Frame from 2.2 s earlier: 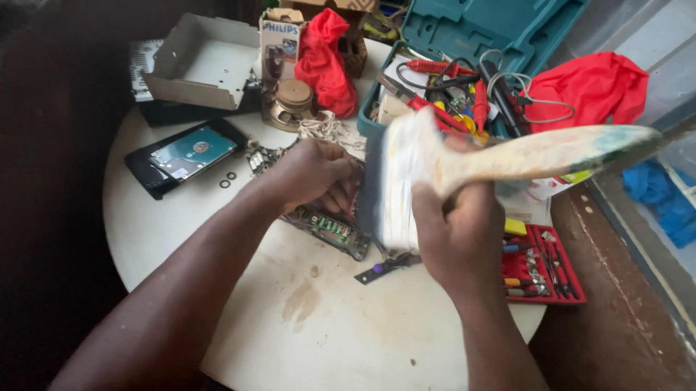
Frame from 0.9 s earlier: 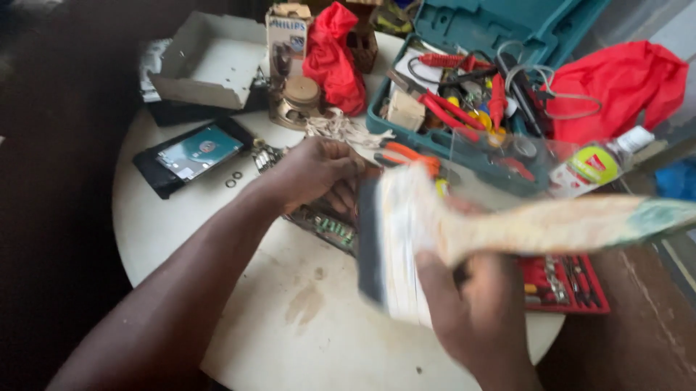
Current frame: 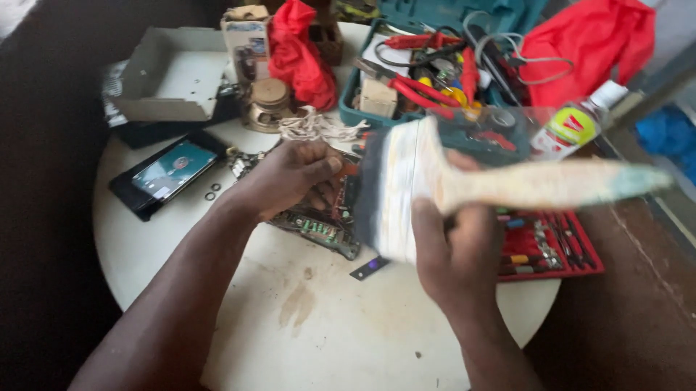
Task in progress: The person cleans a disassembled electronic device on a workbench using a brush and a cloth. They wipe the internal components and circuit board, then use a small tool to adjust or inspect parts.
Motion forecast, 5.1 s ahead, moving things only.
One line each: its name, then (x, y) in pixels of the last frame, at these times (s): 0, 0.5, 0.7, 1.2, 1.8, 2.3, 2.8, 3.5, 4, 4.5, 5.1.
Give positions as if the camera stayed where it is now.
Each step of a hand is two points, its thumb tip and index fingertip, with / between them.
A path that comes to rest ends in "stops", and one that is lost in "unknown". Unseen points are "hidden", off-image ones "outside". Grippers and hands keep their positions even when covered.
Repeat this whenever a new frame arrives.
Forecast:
wide paintbrush with wooden handle: (440, 190) (533, 228) (486, 225) (475, 226) (457, 220) (502, 228) (495, 234) (501, 173) (349, 140) (300, 173) (282, 199)
small orange and green circuit board: (348, 187) (352, 190) (351, 190) (351, 188) (356, 193) (362, 204) (355, 215) (340, 229) (330, 239) (337, 240) (340, 251)
left hand: (340, 164)/(345, 179) (340, 163)/(336, 178) (338, 165)/(338, 179) (342, 163)/(346, 179) (347, 166)/(356, 183) (350, 198)/(375, 167) (368, 205)/(385, 191) (338, 213)/(334, 245) (322, 230)/(363, 229) (356, 233)/(377, 248) (360, 241)/(383, 255)
right hand: (424, 209)/(443, 164) (532, 244)/(536, 194) (489, 237)/(496, 194) (478, 238)/(487, 201) (464, 227)/(472, 194) (514, 236)/(516, 197) (522, 238)/(517, 202) (564, 166)/(568, 127) (379, 47)/(397, 36) (307, 128)/(323, 99) (299, 152)/(309, 138)

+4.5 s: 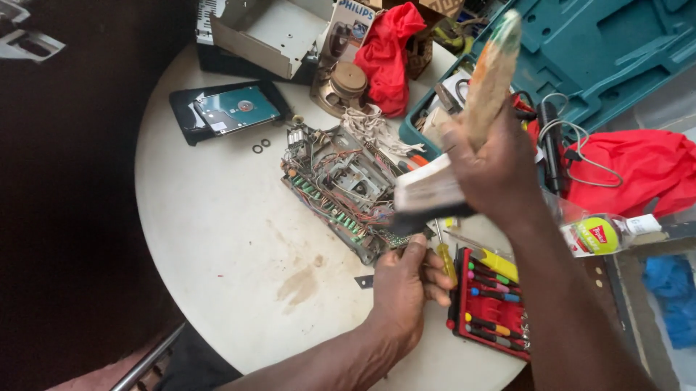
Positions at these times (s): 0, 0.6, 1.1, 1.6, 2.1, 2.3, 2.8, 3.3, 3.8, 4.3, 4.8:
wide paintbrush with wooden handle: (451, 168) (430, 184) (460, 190) (496, 197) (494, 179) (462, 189) (443, 211) (553, 275) (465, 297) stops
clear bottle with green label and white cap: (598, 235) (598, 235) (598, 235) (598, 235) (598, 235) (598, 235) (598, 235) (598, 235) (598, 235) (608, 238) (478, 248)
left hand: (422, 237)/(435, 260) (421, 246)/(440, 268) (427, 249)/(439, 265) (422, 245)/(428, 259) (422, 242)/(437, 269) (422, 243)/(433, 261) (419, 246)/(434, 264) (422, 244)/(435, 271) (411, 240)/(416, 263) (416, 242)/(418, 260) (421, 243)/(421, 254)
right hand: (447, 127)/(469, 106) (437, 145)/(445, 136) (457, 149)/(490, 108) (500, 154)/(513, 147) (490, 151)/(512, 126) (467, 155)/(476, 150) (457, 166)/(463, 161) (550, 203)/(600, 153) (481, 241)/(490, 222) (602, 232)/(613, 236) (478, 267)/(483, 225)

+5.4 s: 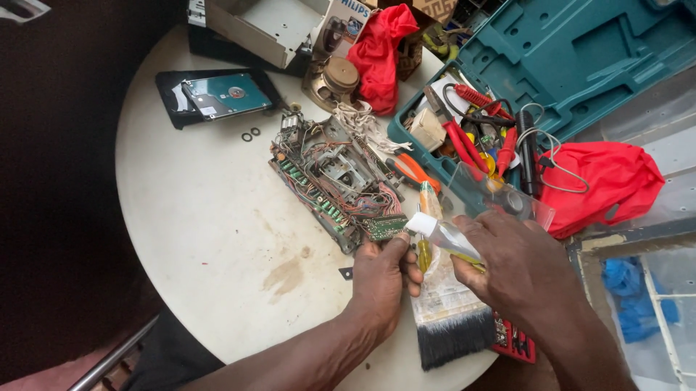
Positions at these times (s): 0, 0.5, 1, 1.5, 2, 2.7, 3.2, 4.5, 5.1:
wide paintbrush with wooden handle: (444, 287) (444, 287) (444, 287) (444, 287) (444, 287) (444, 287) (440, 290) (467, 211) (473, 194)
clear bottle with green label and white cap: (452, 241) (459, 242) (461, 242) (448, 248) (492, 235) (561, 245) (571, 245) stops
left hand: (406, 237)/(403, 241) (406, 239)/(402, 241) (406, 237)/(403, 242) (406, 239)/(403, 243) (403, 244)/(401, 248) (403, 238)/(398, 246) (408, 236)/(402, 242) (411, 242)/(413, 245) (412, 241)/(417, 247)
right hand: (459, 265)/(457, 218) (457, 262)/(462, 218) (457, 261)/(464, 220) (447, 266)/(450, 225) (487, 250)/(496, 226) (565, 245)/(576, 237) (446, 254)/(471, 242) (492, 195)/(502, 173) (493, 172)/(507, 157)

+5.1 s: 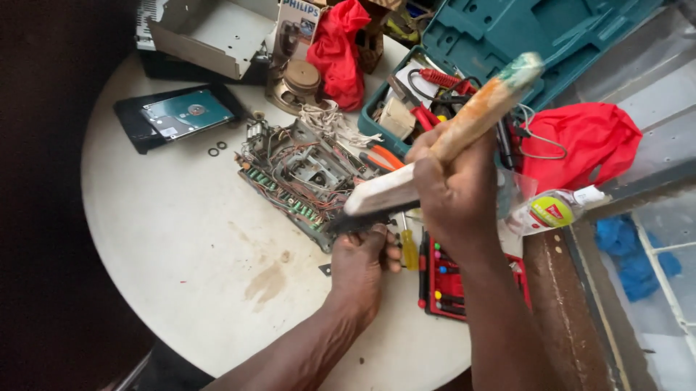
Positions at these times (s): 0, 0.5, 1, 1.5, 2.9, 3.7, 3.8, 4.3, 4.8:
wide paintbrush with wooden handle: (419, 174) (452, 176) (422, 165) (421, 183) (561, 231) (459, 265) (469, 265) (484, 243) (490, 229)
small orange and green circuit board: (368, 225) (362, 221) (364, 223) hidden (390, 206) (380, 186) stops
left hand: (385, 230)/(389, 235) (385, 237)/(380, 233) (382, 228)/(381, 235) (382, 230)/(385, 237) (375, 227)/(378, 208) (370, 197)/(392, 181) (374, 197)/(391, 180) stops
right hand: (438, 149)/(451, 133) (457, 151)/(476, 130) (432, 139)/(462, 109) (440, 161)/(455, 135) (591, 218)/(596, 223) (476, 265)/(463, 240) (482, 262)/(469, 241) (482, 244)/(475, 233) (480, 237)/(469, 218)

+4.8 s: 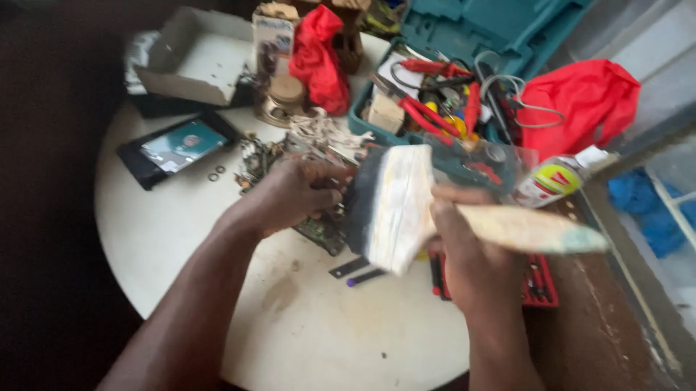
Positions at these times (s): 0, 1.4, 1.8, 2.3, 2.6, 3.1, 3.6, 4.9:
wide paintbrush with wooden handle: (426, 215) (463, 232) (542, 126) (448, 62) (433, 74) (448, 68) stops
small orange and green circuit board: (346, 190) (349, 187) (354, 183) (352, 180) (351, 182) (360, 178) (365, 188) (355, 187)
black precision screwdriver with purple cap: (368, 276) (368, 276) (368, 276) (368, 276) (368, 276) (368, 276) (383, 268) (407, 154)
left hand: (335, 200)/(352, 176) (340, 203)/(347, 169) (337, 200)/(346, 165) (336, 194)/(346, 160) (334, 192)/(342, 161) (348, 182)/(351, 178) (368, 165)/(361, 182) (356, 164)/(353, 171)
right hand: (440, 221)/(429, 204) (492, 217)/(488, 202) (580, 82)/(571, 103) (452, 9)/(462, 39) (446, 64)/(456, 67) (431, 221)/(426, 216) (401, 275)/(383, 259) (401, 162)/(407, 151)

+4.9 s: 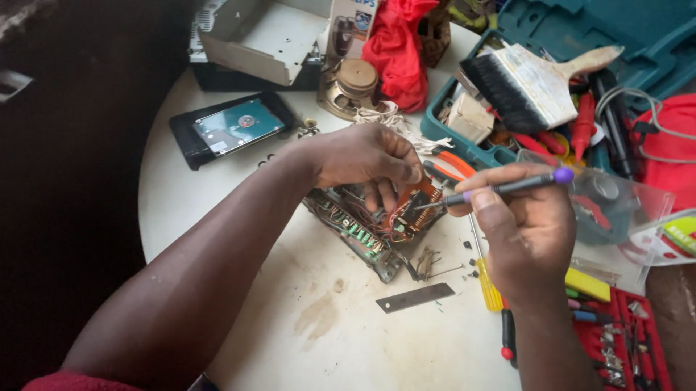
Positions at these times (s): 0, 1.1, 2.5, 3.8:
small orange and green circuit board: (414, 206) (405, 214) (437, 219) (432, 214)
black precision screwdriver with purple cap: (495, 190) (447, 195) (481, 197) (495, 192)
left hand: (419, 181)/(415, 189) (415, 180)/(407, 188) (418, 226)/(419, 217) (435, 185)/(428, 203)
right hand: (478, 192)/(488, 180) (424, 202)/(433, 187) (459, 195)/(455, 198) (469, 194)/(468, 191)

